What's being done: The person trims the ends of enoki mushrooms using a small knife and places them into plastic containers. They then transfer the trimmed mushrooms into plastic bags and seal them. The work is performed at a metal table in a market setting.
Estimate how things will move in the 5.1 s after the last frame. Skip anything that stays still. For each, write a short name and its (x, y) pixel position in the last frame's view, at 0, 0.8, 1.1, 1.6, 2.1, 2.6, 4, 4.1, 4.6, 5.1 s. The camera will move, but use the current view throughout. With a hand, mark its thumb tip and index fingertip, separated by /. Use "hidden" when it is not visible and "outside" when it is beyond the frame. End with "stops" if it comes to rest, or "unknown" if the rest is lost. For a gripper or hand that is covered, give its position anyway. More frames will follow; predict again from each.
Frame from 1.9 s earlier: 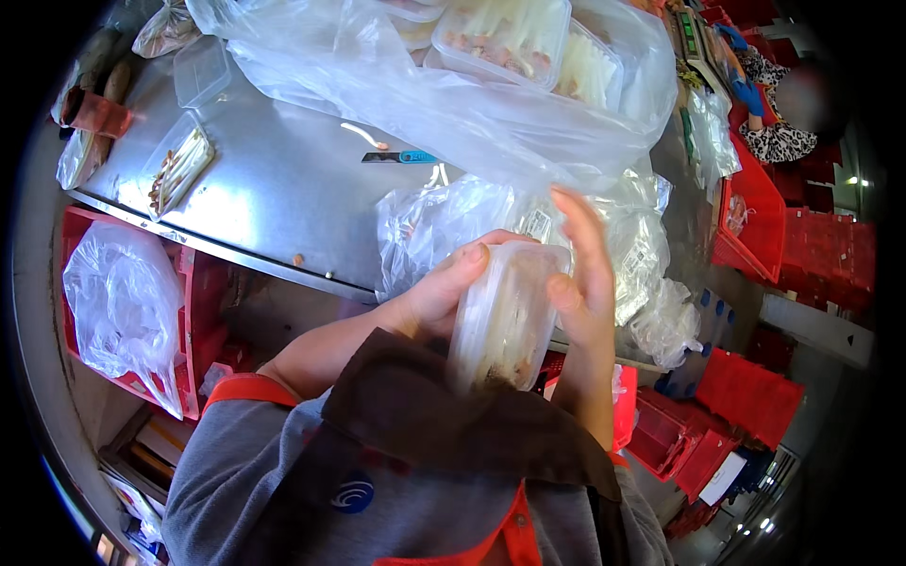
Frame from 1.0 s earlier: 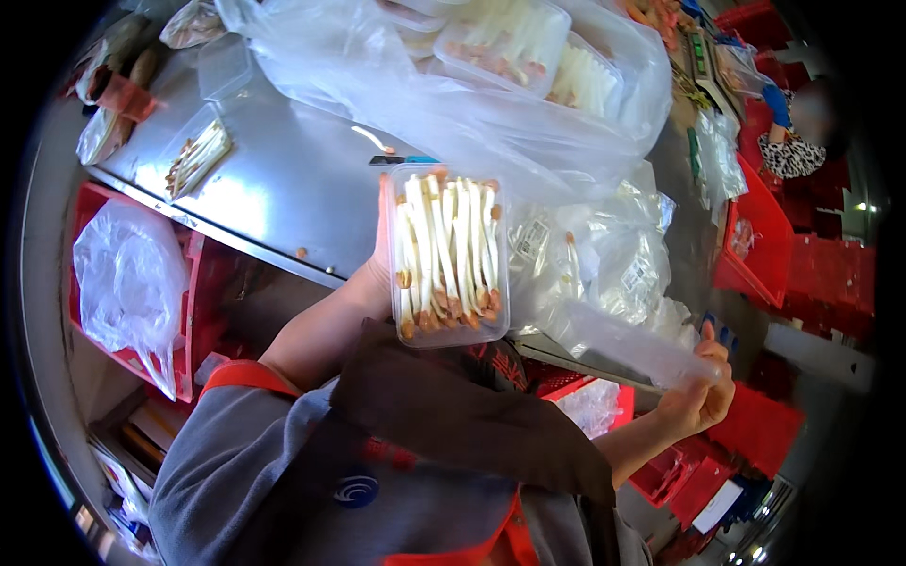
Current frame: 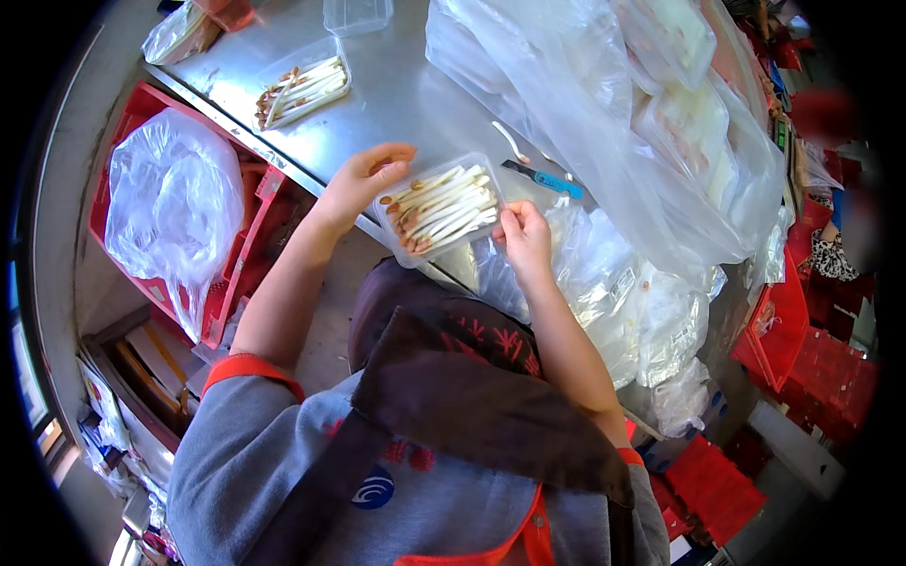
small blue-handled knife: (541, 178) (541, 178) (541, 178) (546, 198) (499, 185) (526, 193) (504, 199) (530, 195) (549, 189) (509, 194)
long white mushroom stalk: hidden (463, 241) (477, 232) (457, 204) (483, 181) hidden hidden hidden hidden hidden
long white mushroom stalk: hidden hidden hidden hidden hidden hidden (484, 193) (481, 197) (468, 212) hidden
left hand: (405, 164)/(413, 155) (425, 235)/(426, 219) (458, 241)/(462, 227) (459, 215)/(466, 220) (480, 193)/(488, 195) (451, 225)/(465, 208) (478, 205)/(484, 193) (480, 206)/(491, 193) (450, 217)/(459, 200) (426, 217)/(425, 208)
right hand: (504, 211)/(499, 211) (499, 229)/(510, 227) (516, 212)/(518, 208) (547, 199)/(554, 189) (514, 205)/(513, 186) (514, 212)/(516, 207) (511, 214)/(509, 198) (516, 213)/(517, 205) (505, 213)/(512, 198) (498, 200)/(496, 188)

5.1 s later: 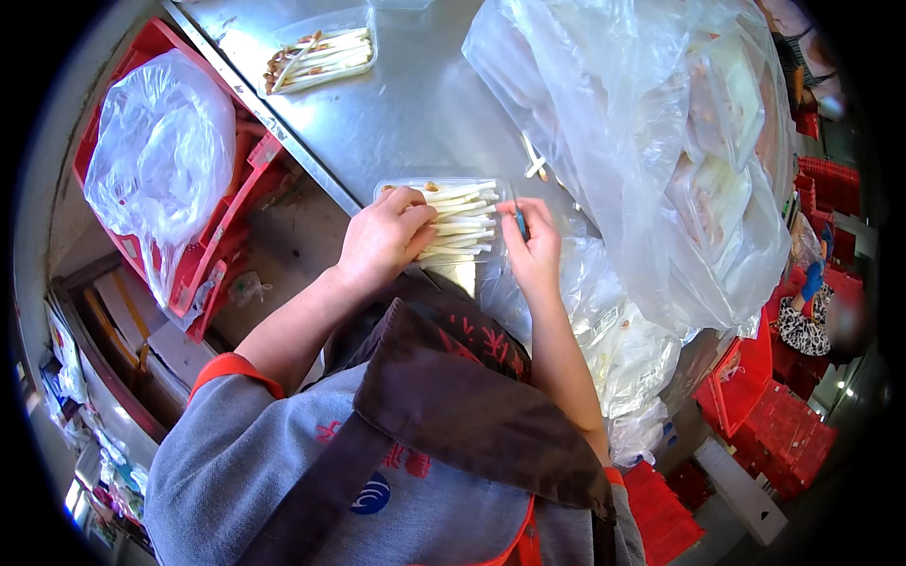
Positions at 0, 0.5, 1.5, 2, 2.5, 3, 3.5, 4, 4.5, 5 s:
small blue-handled knife: (520, 218) (483, 192) (529, 207) (508, 196) (551, 206) (509, 212) (532, 203) (520, 218) (495, 222) (504, 230)
left hand: (429, 224)/(429, 215) (421, 217)/(423, 210) (457, 205)/(461, 199) (439, 207)/(450, 192) (468, 211)/(481, 195) (474, 204)/(483, 194) (464, 208)/(478, 192) (404, 208)/(420, 186) (413, 212)/(428, 188) (463, 223)/(472, 215)
right hand: (505, 219)/(506, 207) (481, 205)/(491, 194) (516, 211)/(519, 200) (501, 209)/(509, 197) (516, 219)/(525, 214) (509, 227)/(512, 212) (521, 215)/(518, 215) (508, 225)/(508, 216) (488, 231)/(501, 220) (503, 238)/(506, 229)

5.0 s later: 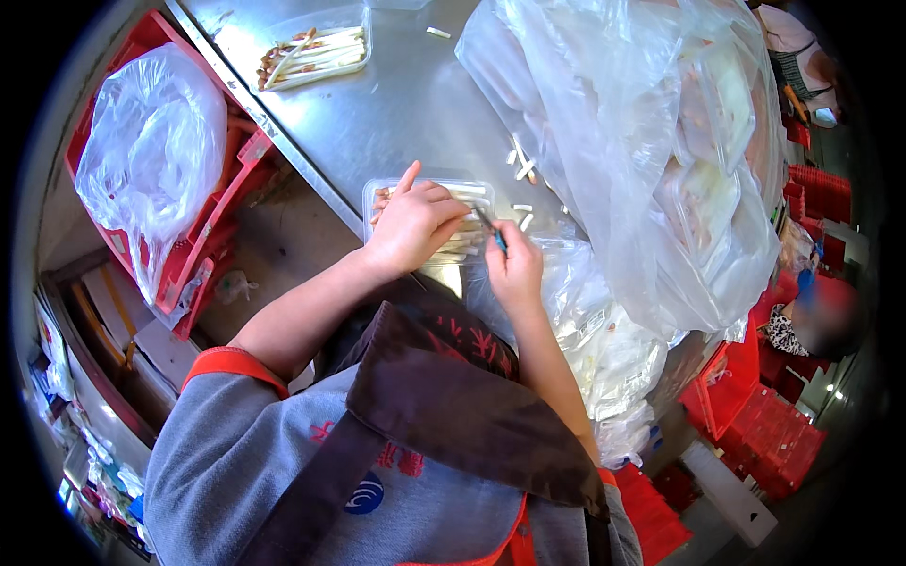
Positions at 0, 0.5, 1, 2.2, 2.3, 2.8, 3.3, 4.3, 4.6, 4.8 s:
small blue-handled knife: (493, 231) (526, 223) (524, 228) (529, 221) (493, 224) (502, 216) (483, 207) (495, 223) (508, 222) (514, 224)
left hand: (451, 224)/(460, 216) (447, 226)/(459, 214) (394, 202)/(405, 185) (409, 231)/(418, 210) (412, 229)/(418, 202) (425, 229)/(433, 212) (423, 231)/(429, 217) (428, 223)/(432, 211) stops
right hand: (491, 239)/(494, 230) (513, 228)/(515, 228) (512, 231)/(503, 239) (498, 237)/(500, 229) (486, 227)/(489, 216) (489, 218)/(494, 202) (478, 220)/(484, 200) (484, 229)/(485, 219) (494, 226)/(490, 223) (501, 223)/(499, 220)

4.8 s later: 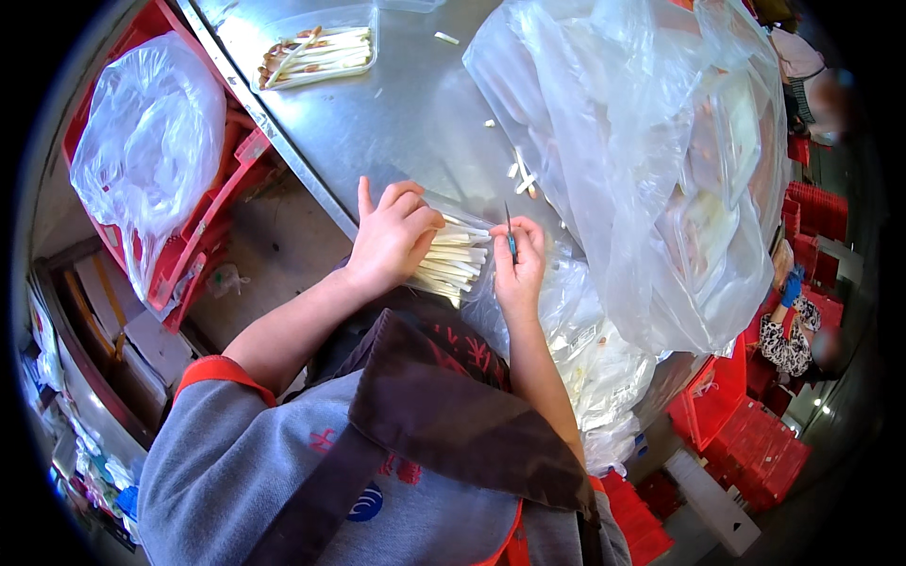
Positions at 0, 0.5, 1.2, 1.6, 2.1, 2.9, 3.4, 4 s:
clear plastic container of mushrooms: (433, 250) (433, 250) (433, 250) (433, 250) (433, 250) (433, 250) (445, 238) (451, 232)
small blue-handled knife: (511, 238) (528, 231) (522, 244) (502, 242) (533, 228) (467, 266) (507, 234) (511, 233)
long white mushroom stalk: hidden (451, 228) (455, 248) (469, 232) hidden hidden hidden hidden
left hand: (424, 231)/(435, 222) (434, 222)/(431, 223) (442, 245)/(448, 247) (459, 234)/(477, 230) (434, 226)/(448, 212) (416, 263)/(433, 236) (432, 275)/(435, 227) (414, 286)/(435, 243)
right hand: (499, 236)/(497, 232) (485, 245)/(482, 224) (486, 249)/(479, 233) (495, 249)/(494, 233) (510, 239)/(501, 233) (477, 274)/(466, 251) (489, 250)/(489, 236) (488, 249)/(486, 239)

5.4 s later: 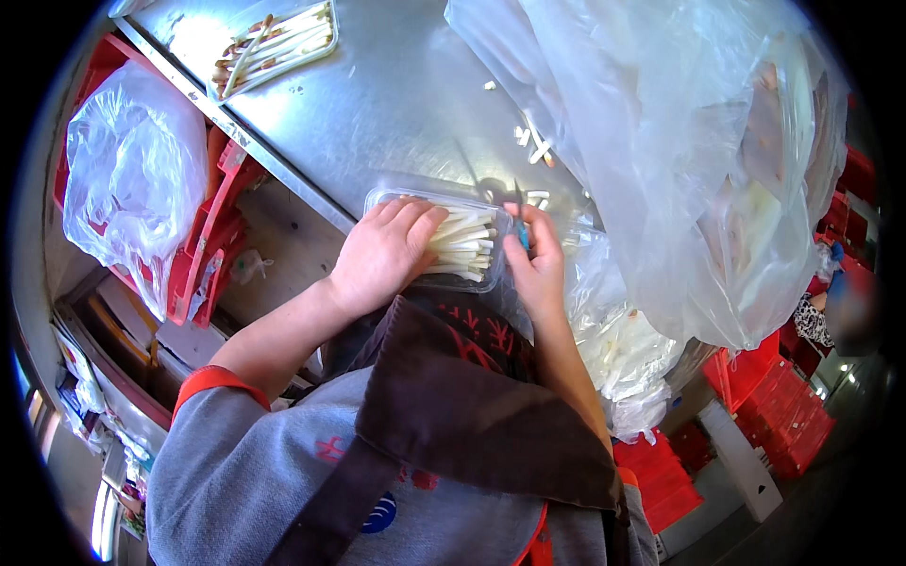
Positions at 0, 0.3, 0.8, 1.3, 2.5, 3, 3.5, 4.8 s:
clear plastic container of mushrooms: (439, 233) (440, 235) (434, 234) (436, 228) (414, 243) (419, 238) stops
small blue-handled knife: (521, 221) (520, 187) (484, 181) stops
bunch of white mushrooms: (446, 239) (442, 240) (443, 240) (449, 227) (421, 227) (400, 206) (434, 215) (382, 198)
left hand: (424, 256)/(443, 210) (424, 246)/(437, 198) (426, 240)/(449, 195) (439, 245)/(454, 182) (420, 252)/(419, 186) (415, 226)/(411, 186) (429, 237)/(427, 180) (392, 229)/(403, 165)
right hand: (507, 240)/(510, 214) (529, 229)/(543, 198) (494, 255)/(500, 230) (498, 241)/(501, 217) (474, 270)/(487, 229) (480, 266)/(494, 228) (490, 257)/(501, 222) (485, 263)/(495, 225)

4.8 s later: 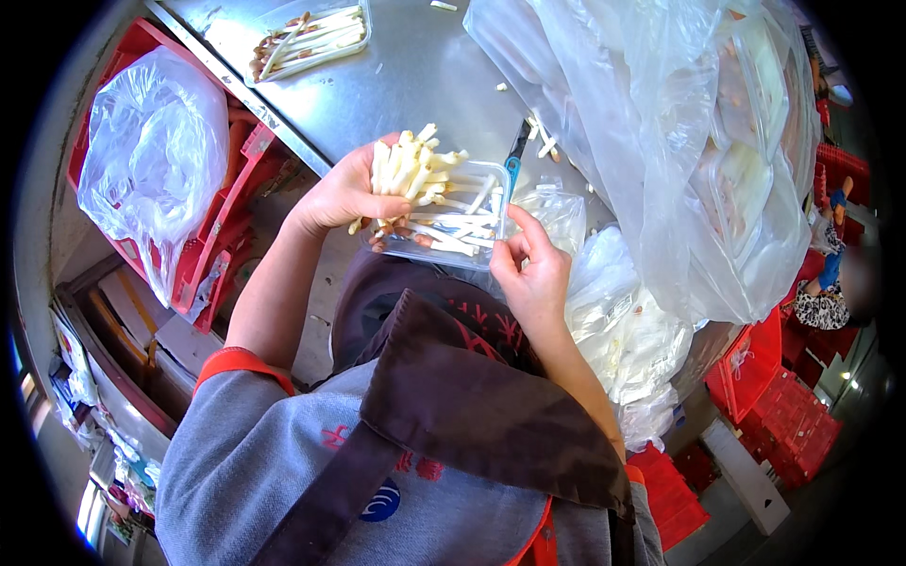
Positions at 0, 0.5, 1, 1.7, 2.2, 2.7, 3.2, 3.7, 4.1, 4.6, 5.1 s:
bunch of white mushrooms: (405, 177) (425, 183) (439, 181) (436, 174) (429, 170) (440, 176) (443, 177) (446, 177) (444, 177) (457, 211) (450, 205)
short brown-tipped white mushroom: hidden hidden hidden hidden hidden (520, 190) (520, 196) (550, 141) (509, 142) stops
left hand: (413, 206)/(424, 152) (430, 215)/(439, 166) (447, 209)/(451, 165) (449, 201)/(447, 159) (445, 197)/(441, 155) (449, 202)/(450, 162) (451, 207)/(450, 165) (451, 206)/(449, 165) (453, 208)/(450, 168) (452, 224)/(472, 178) (414, 207)/(408, 146)
right hand: (498, 246)/(508, 209) (499, 225)/(487, 194) (500, 221)/(492, 199) (488, 229)/(490, 219) (480, 203)/(485, 197) (531, 220)/(522, 204) (521, 239)/(514, 200) (558, 200)/(566, 165) (523, 221)/(529, 197) (547, 203)/(534, 191) (526, 216)/(527, 174)

